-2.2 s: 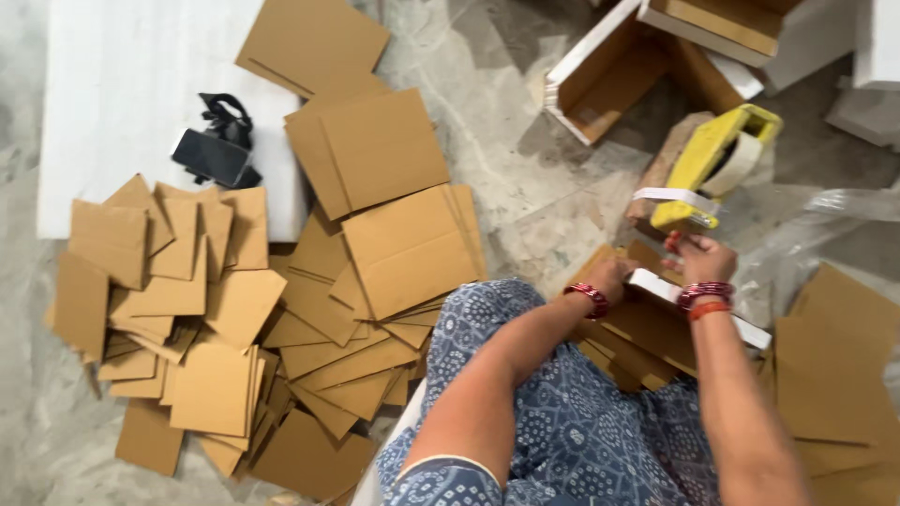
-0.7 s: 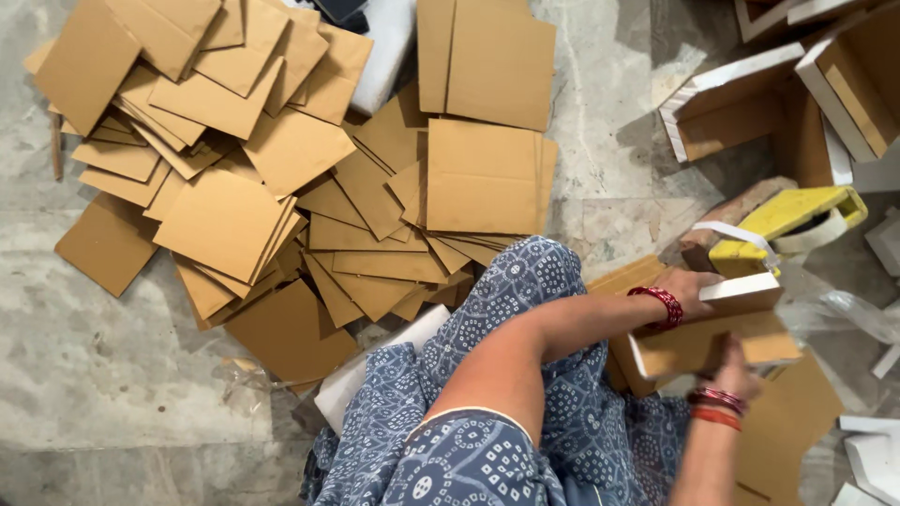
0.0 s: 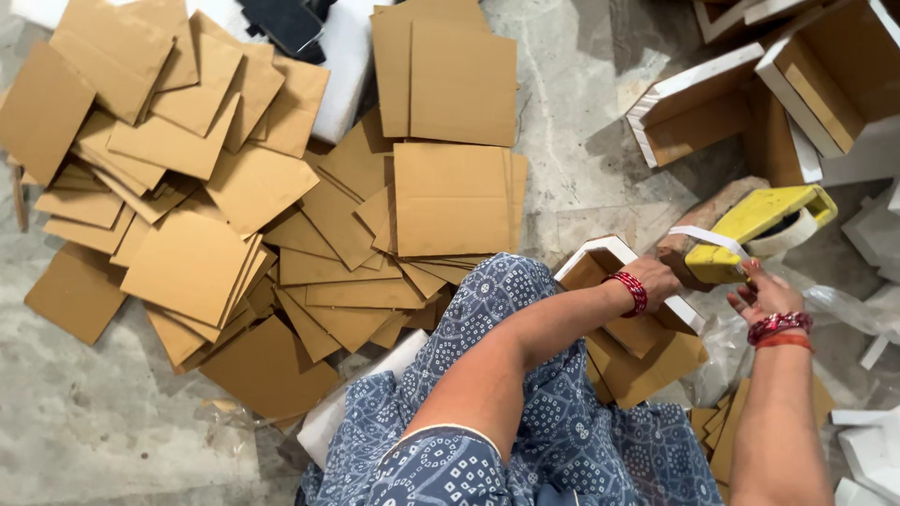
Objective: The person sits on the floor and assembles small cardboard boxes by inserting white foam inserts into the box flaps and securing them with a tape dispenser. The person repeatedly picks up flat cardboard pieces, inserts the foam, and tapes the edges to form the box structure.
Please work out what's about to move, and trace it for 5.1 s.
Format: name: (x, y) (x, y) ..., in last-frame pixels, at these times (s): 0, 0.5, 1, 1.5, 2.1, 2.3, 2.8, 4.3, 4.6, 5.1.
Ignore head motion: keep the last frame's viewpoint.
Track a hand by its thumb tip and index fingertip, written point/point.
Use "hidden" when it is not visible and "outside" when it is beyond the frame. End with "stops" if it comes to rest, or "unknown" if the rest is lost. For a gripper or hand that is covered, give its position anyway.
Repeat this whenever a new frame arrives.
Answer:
cardboard-lined foam corner piece: (630, 298) (637, 313) (634, 283) (631, 287) (610, 289) (615, 286) (648, 297) (697, 329) (687, 331) (681, 336)
left hand: (662, 292)/(672, 293) (673, 311)/(694, 313) (668, 276)/(688, 274) (660, 288)/(688, 285) (658, 292)/(681, 291) (657, 292)/(684, 291) (650, 265)/(673, 257) (684, 296)/(701, 276) (669, 298)/(669, 278) (662, 302)/(667, 278)
right hand: (750, 255)/(746, 260) (745, 346)/(739, 341) (665, 318)/(676, 323) (688, 318)/(684, 309) (649, 279)/(650, 289) (645, 289)/(650, 291) (700, 304)/(702, 297) (652, 301)/(652, 294) (667, 314)/(663, 318) (679, 260)/(673, 266)

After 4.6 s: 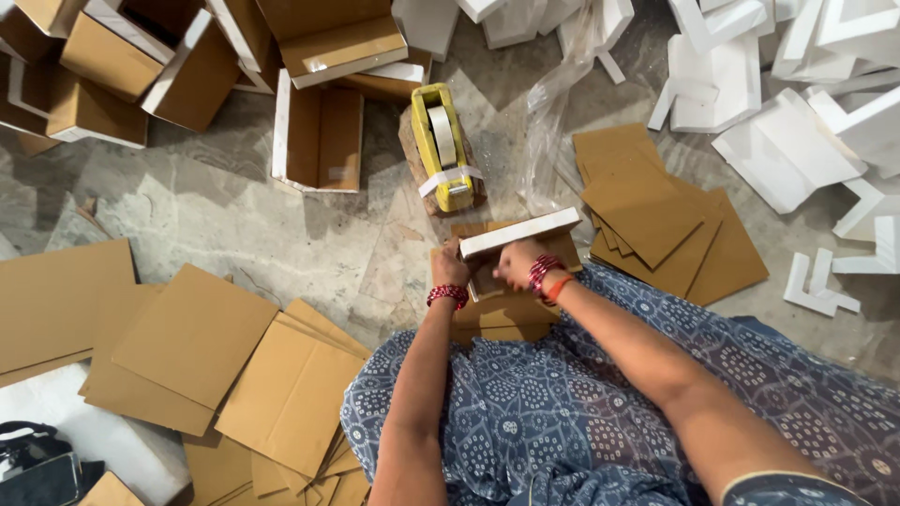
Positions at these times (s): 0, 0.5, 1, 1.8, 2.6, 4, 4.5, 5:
white foam corner insert: hidden hidden hidden hidden (716, 111) (533, 233) (499, 305) (473, 286)
creased brown cardboard sheet: hidden hidden hidden (505, 295) (484, 303) (471, 270) (466, 252) (454, 252)
left hand: (483, 255)/(467, 246) (484, 262)/(465, 248) (491, 265)/(474, 249) (462, 308)/(449, 278) (479, 311)/(449, 255) (427, 257)/(418, 232) (428, 252)/(421, 233) (438, 255)/(442, 247)
right hand: (496, 263)/(500, 266) (463, 222)/(467, 227) (477, 228)/(483, 220) (576, 183)/(569, 155) (695, 157)/(721, 131) (549, 245)/(552, 194) (532, 281)/(509, 268) (487, 266)/(468, 244)

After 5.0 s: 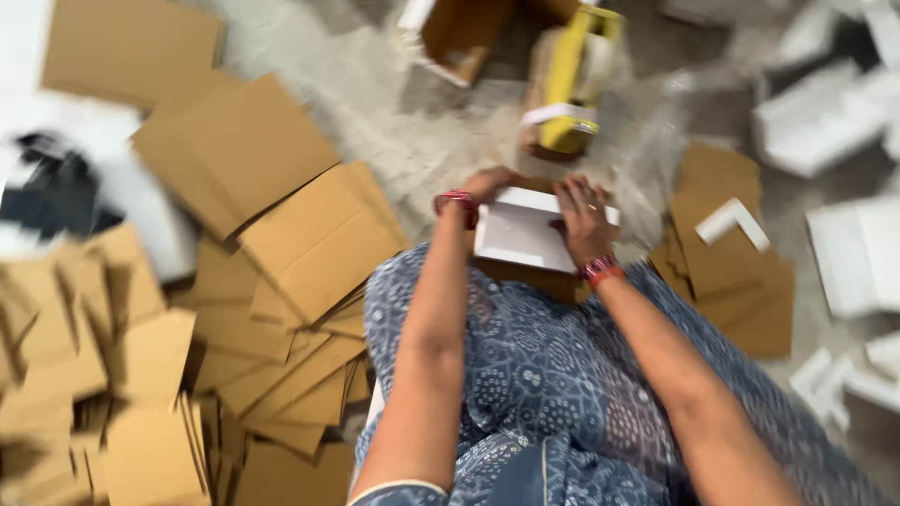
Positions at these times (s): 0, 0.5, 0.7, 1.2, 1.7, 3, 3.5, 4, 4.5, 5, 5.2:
white foam corner insert: (537, 228) (525, 219) (519, 217) (528, 226) (532, 216) (537, 215) (539, 212) (537, 207) (531, 199) stops
few brown cardboard sheets: hidden (8, 358) (8, 358) (31, 339) (193, 300) (296, 156) (416, 80) stops
brown cardboard sheet: hidden hidden hidden hidden (35, 270) (35, 270) (35, 270) (51, 266) (258, 239) stops
stack of brown cardboard sheets: hidden hidden hidden hidden outside outside outside outside outside (33, 384) (31, 374)
left hand: (518, 182)/(521, 178) (371, 142)/(373, 128) (126, 233)/(83, 208) (83, 299)/(41, 277) (248, 303)/(225, 275) (241, 203)/(219, 196) (161, 237)/(93, 231) (138, 240)/(113, 224) (321, 196)/(319, 177) (60, 380)/(36, 452) (52, 371)/(45, 436)
right hand: (560, 218)/(560, 188) (535, 219)/(548, 190) (532, 216)/(541, 181) (531, 225)/(548, 186) (535, 218)/(552, 181) (545, 220)/(558, 180) (544, 213)/(560, 174) (544, 212)/(562, 176) (531, 207)/(552, 171) (536, 210)/(560, 173) (536, 209)/(561, 173)

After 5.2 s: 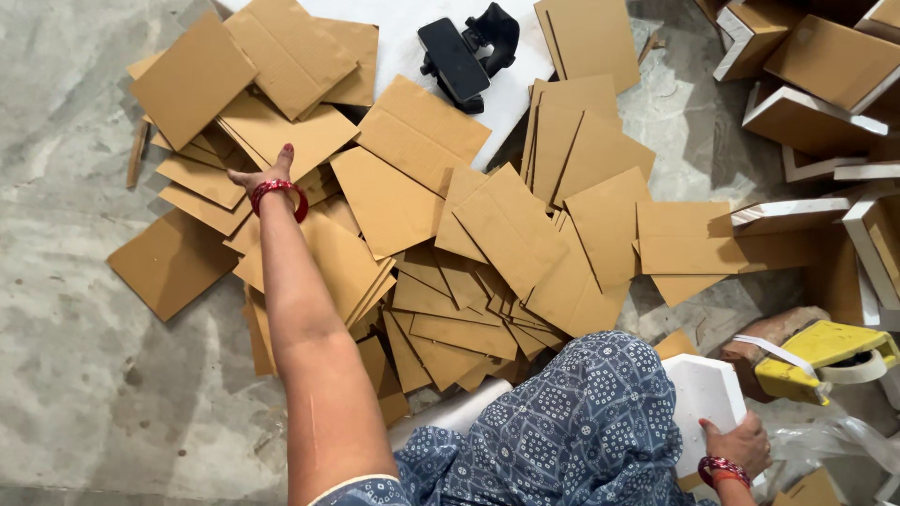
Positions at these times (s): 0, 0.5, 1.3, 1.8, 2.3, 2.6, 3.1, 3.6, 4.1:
white foam corner insert: (706, 408) (705, 412) (671, 413) (673, 412) (672, 395) (673, 398) (703, 431) stops
stack of brown cardboard sheets: (285, 138) (259, 127) (375, 160) (791, 330) outside outside stops
left hand: (290, 148)/(225, 176) (258, 154)/(252, 161) (333, 205)/(321, 194) (709, 319)/(695, 304) outside outside/(790, 496) (698, 407)/(744, 405) (707, 401)/(730, 395) (706, 404)/(727, 398)
right hand: (696, 412)/(748, 411) (697, 415)/(751, 415) (684, 423)/(715, 415) (694, 421)/(706, 409) (672, 412)/(663, 398) (674, 409)/(673, 399) (723, 423)/(733, 418) outside outside

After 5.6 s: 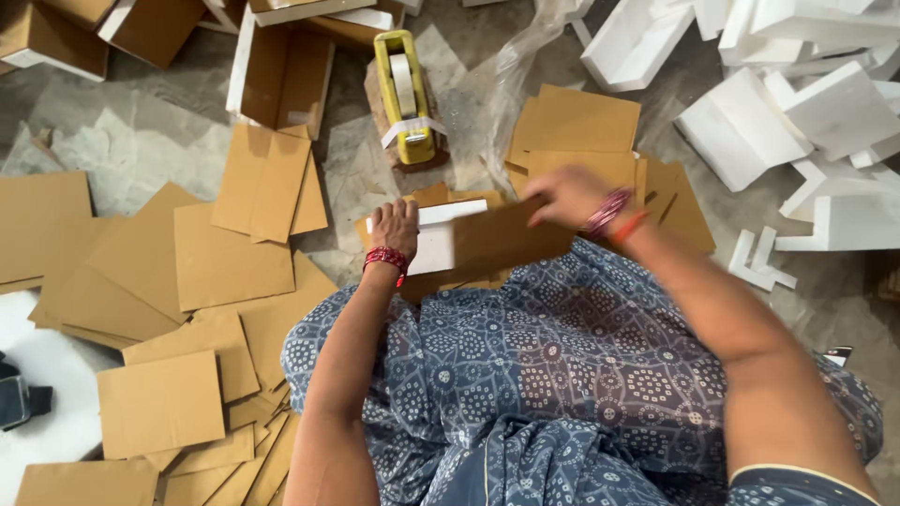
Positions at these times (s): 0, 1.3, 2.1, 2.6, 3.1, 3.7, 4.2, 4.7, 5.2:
white foam corner insert: (429, 236) (425, 238) (418, 229) (397, 233) (399, 232) (403, 236) (395, 236) stops
creased brown cardboard sheet: (509, 236) (439, 253) (434, 245) (408, 248) stops
right hand: (538, 224)/(535, 202) (470, 220)/(444, 204) (452, 222)/(450, 193) (440, 153)/(440, 152) (435, 177)/(443, 182) (448, 225)/(457, 218) (417, 164)/(415, 168) (437, 199)/(440, 200) (433, 220)/(436, 205)

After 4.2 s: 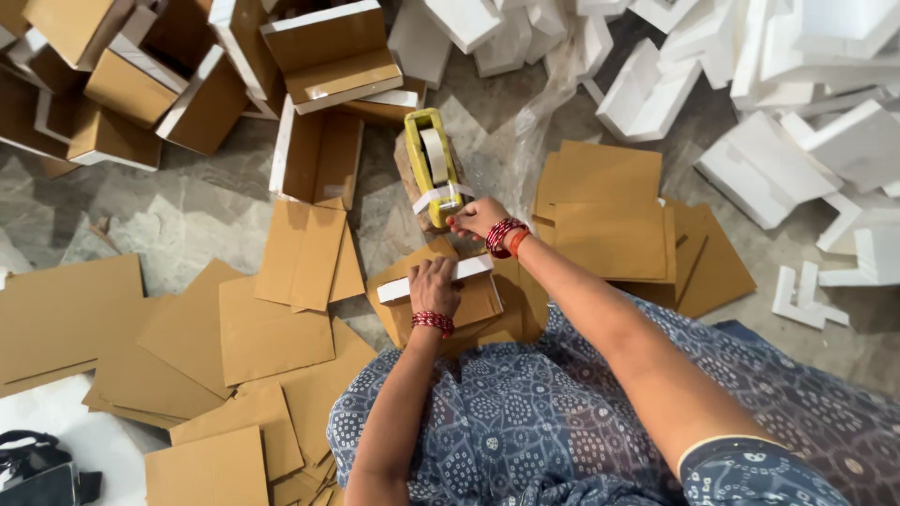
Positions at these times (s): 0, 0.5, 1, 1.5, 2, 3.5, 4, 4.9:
white foam corner insert: (439, 291) (440, 285) (438, 292) (460, 274) (497, 265) (509, 267) (520, 271) (446, 302)
creased brown cardboard sheet: (458, 302) (455, 299) (456, 304) (464, 290) (498, 284) (509, 287) (510, 293) (469, 313)
left hand: (457, 280)/(455, 259) (457, 270)/(454, 254) (455, 280)/(449, 259) (428, 275)/(415, 255) (467, 273)/(450, 252) (480, 279)/(459, 266) (487, 279)/(469, 262) (448, 274)/(451, 254)
right hand: (454, 216)/(453, 220) (473, 246)/(476, 245) (473, 270)/(475, 255) (496, 248)/(486, 223) (441, 186)/(451, 188) (452, 232)/(454, 234) (478, 246)/(484, 239) (507, 253)/(514, 249)

